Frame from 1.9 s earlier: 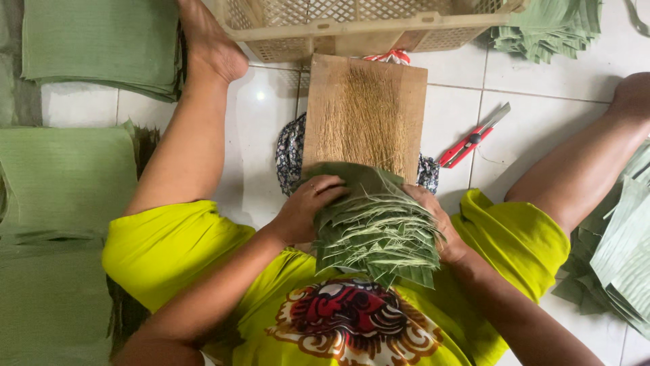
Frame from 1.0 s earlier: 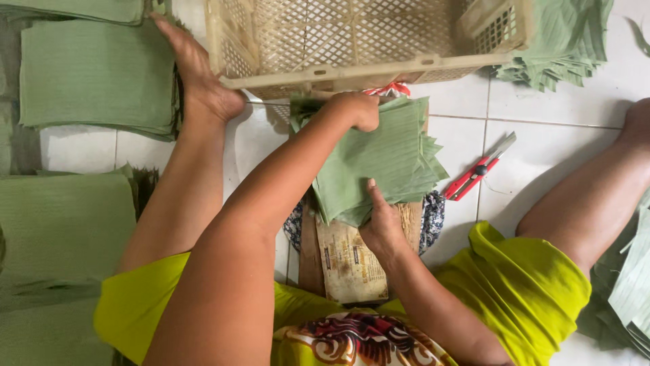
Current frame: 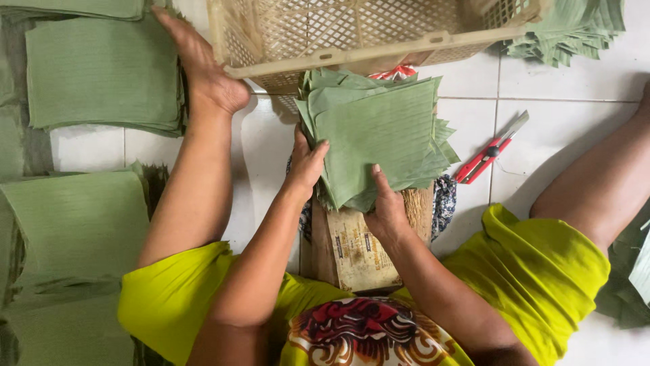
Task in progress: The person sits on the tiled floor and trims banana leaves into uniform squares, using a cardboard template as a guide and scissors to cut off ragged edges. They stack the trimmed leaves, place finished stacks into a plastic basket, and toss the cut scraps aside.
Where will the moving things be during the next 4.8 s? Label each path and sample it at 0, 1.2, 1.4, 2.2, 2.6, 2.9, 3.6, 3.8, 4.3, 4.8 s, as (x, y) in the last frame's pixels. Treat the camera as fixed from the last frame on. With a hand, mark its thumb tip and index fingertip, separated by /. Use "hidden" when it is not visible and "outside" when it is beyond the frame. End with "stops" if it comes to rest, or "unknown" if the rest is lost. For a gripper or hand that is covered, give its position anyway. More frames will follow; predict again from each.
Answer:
printed cardboard template: (363, 246) (363, 246) (363, 244) (371, 203) (377, 141) (377, 142) (381, 140) (380, 139) (371, 144) (367, 143)
left hand: (327, 144)/(308, 116) (300, 129)/(283, 113) (284, 169)/(281, 162) (276, 196)/(258, 174) (384, 168)/(380, 117) (385, 169)/(378, 118) (391, 167)/(378, 118) (393, 166)/(378, 118) (384, 170)/(368, 121) (381, 171)/(371, 122)
right hand: (378, 167)/(371, 161) (388, 222)/(396, 204) (389, 266)/(402, 230) (408, 236)/(421, 213) (404, 164)/(418, 140) (431, 154)/(438, 136) (425, 126)/(427, 114) (422, 123)/(436, 110) (409, 124)/(420, 115) (475, 143)/(488, 138)

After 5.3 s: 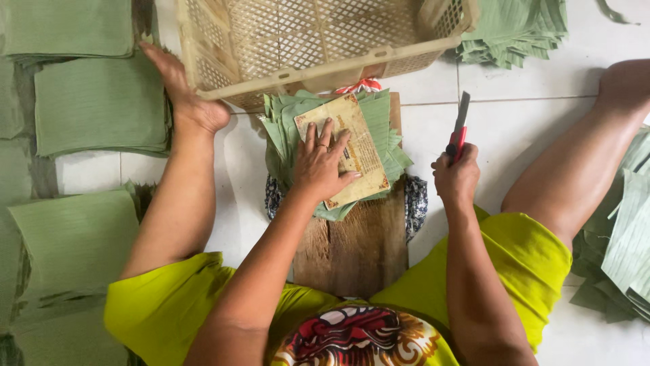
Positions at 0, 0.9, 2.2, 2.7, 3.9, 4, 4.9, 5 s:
stack of banana leaves: (335, 150) (327, 153) (322, 147) (325, 148) (330, 151) (328, 150) (321, 148) (323, 148)
red utility knife: (458, 137) (396, 124) (371, 127) (379, 157) (404, 217) (400, 169) (368, 126) (372, 135)
right hand: (441, 151)/(452, 146) (392, 146)/(403, 124) (383, 147)/(374, 117) (393, 184)/(384, 145) (413, 247)/(412, 207) (407, 210)/(410, 172) (377, 150)/(374, 119) (380, 162)/(377, 129)

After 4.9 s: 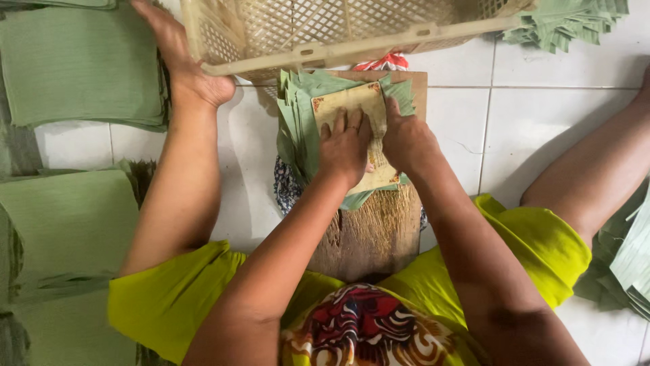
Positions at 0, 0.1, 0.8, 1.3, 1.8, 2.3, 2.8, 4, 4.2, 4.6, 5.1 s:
red utility knife: (391, 110) (395, 121) (402, 184) (454, 171) (421, 128) (392, 137) (387, 106) (407, 197) (456, 170) (385, 103) (388, 114)
banana leaf scraps: hidden hidden (418, 179) (468, 119) (466, 118) (463, 125) (463, 125) (463, 125) (456, 120) stops
left hand: (369, 168)/(365, 115) (366, 164)/(363, 116) (366, 165)/(365, 118) (366, 174)/(365, 118) (360, 171)/(362, 120) (362, 173)/(359, 121) (367, 176)/(360, 117) (367, 171)/(360, 115) (365, 172)/(360, 118) (365, 174)/(360, 116) (354, 163)/(359, 119)
right hand: (396, 134)/(395, 99) (399, 148)/(398, 111) (401, 221)/(408, 179) (449, 205)/(464, 168) (422, 163)/(428, 122) (396, 174)/(398, 130) (392, 138)/(393, 96) (416, 230)/(418, 189) (446, 202)/(461, 164) (390, 136)/(391, 94) (391, 147)/(393, 106)

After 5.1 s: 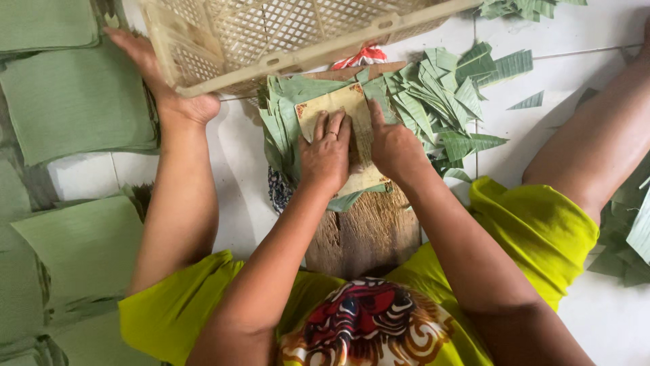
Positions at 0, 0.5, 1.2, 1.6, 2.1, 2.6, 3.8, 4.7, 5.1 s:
stack of banana leaves: (330, 137) (330, 137) (326, 142) (323, 142) (324, 141) (324, 140) (315, 145) stops
printed cardboard template: (341, 139) (340, 139) (339, 141) (337, 141) (337, 139) (338, 138) (327, 142) stops
red utility knife: (374, 108) (399, 189) (380, 119) (382, 122) (379, 130) (420, 171) (415, 132) (420, 131) (416, 135)
banana leaf scraps: (447, 102) (447, 102) (461, 99) (459, 104) (459, 104) (459, 104) (489, 99) (492, 94) (492, 94)
left hand: (347, 162)/(345, 117) (358, 168)/(346, 115) (353, 172)/(341, 118) (339, 167)/(342, 121) (339, 159)/(343, 119) (354, 169)/(344, 122) (351, 135)/(353, 135) (326, 153)/(359, 126) (324, 154)/(358, 124)
right hand: (381, 141)/(378, 99) (404, 218)/(401, 176) (394, 147)/(391, 109) (394, 154)/(389, 113) (389, 166)/(386, 124) (420, 203)/(421, 164) (420, 160)/(428, 124) (417, 158)/(431, 123) (418, 164)/(424, 127)

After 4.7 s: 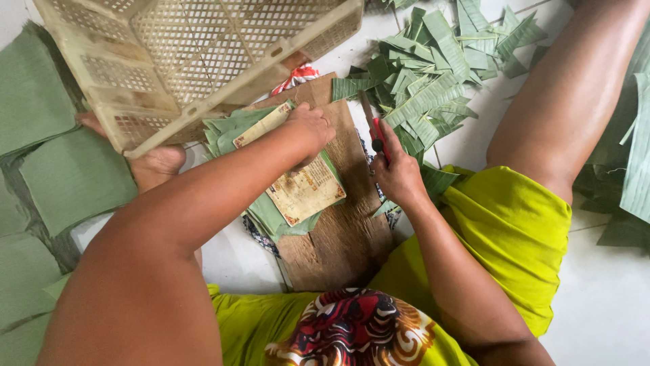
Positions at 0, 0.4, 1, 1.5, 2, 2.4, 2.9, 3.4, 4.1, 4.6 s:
stack of banana leaves: (278, 168) (278, 168) (276, 170) (277, 171) (278, 181) (300, 202) (314, 152) (303, 162) (306, 156) (306, 157)
printed cardboard template: (289, 164) (289, 163) (287, 164) (285, 169) (278, 186) (301, 227) (289, 161) (284, 170) (302, 158) (304, 158)
red utility knife: (377, 132) (371, 137) (369, 147) (366, 150) (349, 156) (396, 122) (425, 111) (368, 157) (359, 163) (319, 115)
left hand: (291, 173)/(322, 139) (289, 175)/(320, 137) (288, 175)/(318, 135) (285, 182)/(310, 142) (283, 182)/(302, 164) (275, 224)/(270, 185) (290, 167)/(278, 161) (293, 176)/(230, 158) (333, 186)/(297, 140) (334, 190)/(299, 137)
right hand: (380, 159)/(386, 121) (380, 166)/(378, 127) (382, 172)/(375, 137) (380, 178)/(370, 142) (369, 175)/(357, 141) (399, 152)/(409, 114) (421, 139)/(441, 102) (380, 185)/(376, 146) (375, 190)/(365, 151) (336, 146)/(320, 106)

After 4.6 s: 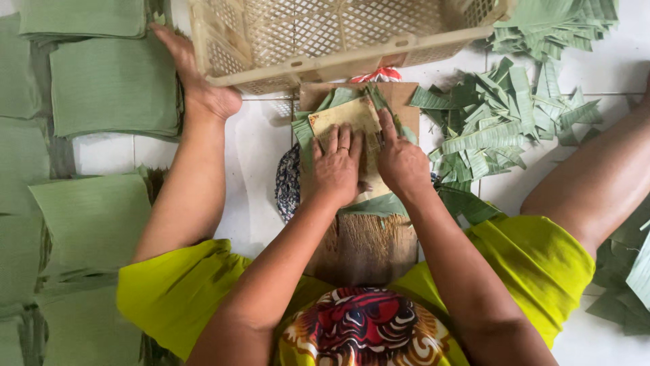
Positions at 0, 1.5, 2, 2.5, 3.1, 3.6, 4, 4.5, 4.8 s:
red utility knife: (383, 117) (411, 195) (434, 253) (387, 121) (389, 135) (416, 220) (438, 178) (469, 162) (410, 146)
banana leaf scraps: (496, 120) (496, 120) (496, 120) (496, 120) (496, 120) (496, 120) (487, 131) (489, 125) (493, 124)
left hand: (369, 190)/(357, 130) (367, 179)/(360, 130) (371, 184)/(361, 129) (368, 181)/(358, 132) (362, 169)/(359, 130) (369, 185)/(358, 130) (366, 189)/(355, 132) stops
right hand: (387, 150)/(388, 109) (418, 232)/(416, 189) (447, 280)/(441, 239) (393, 153)/(391, 111) (396, 168)/(396, 127) (423, 254)/(423, 213) (443, 208)/(449, 169) (457, 184)/(466, 149) (418, 175)/(425, 139)

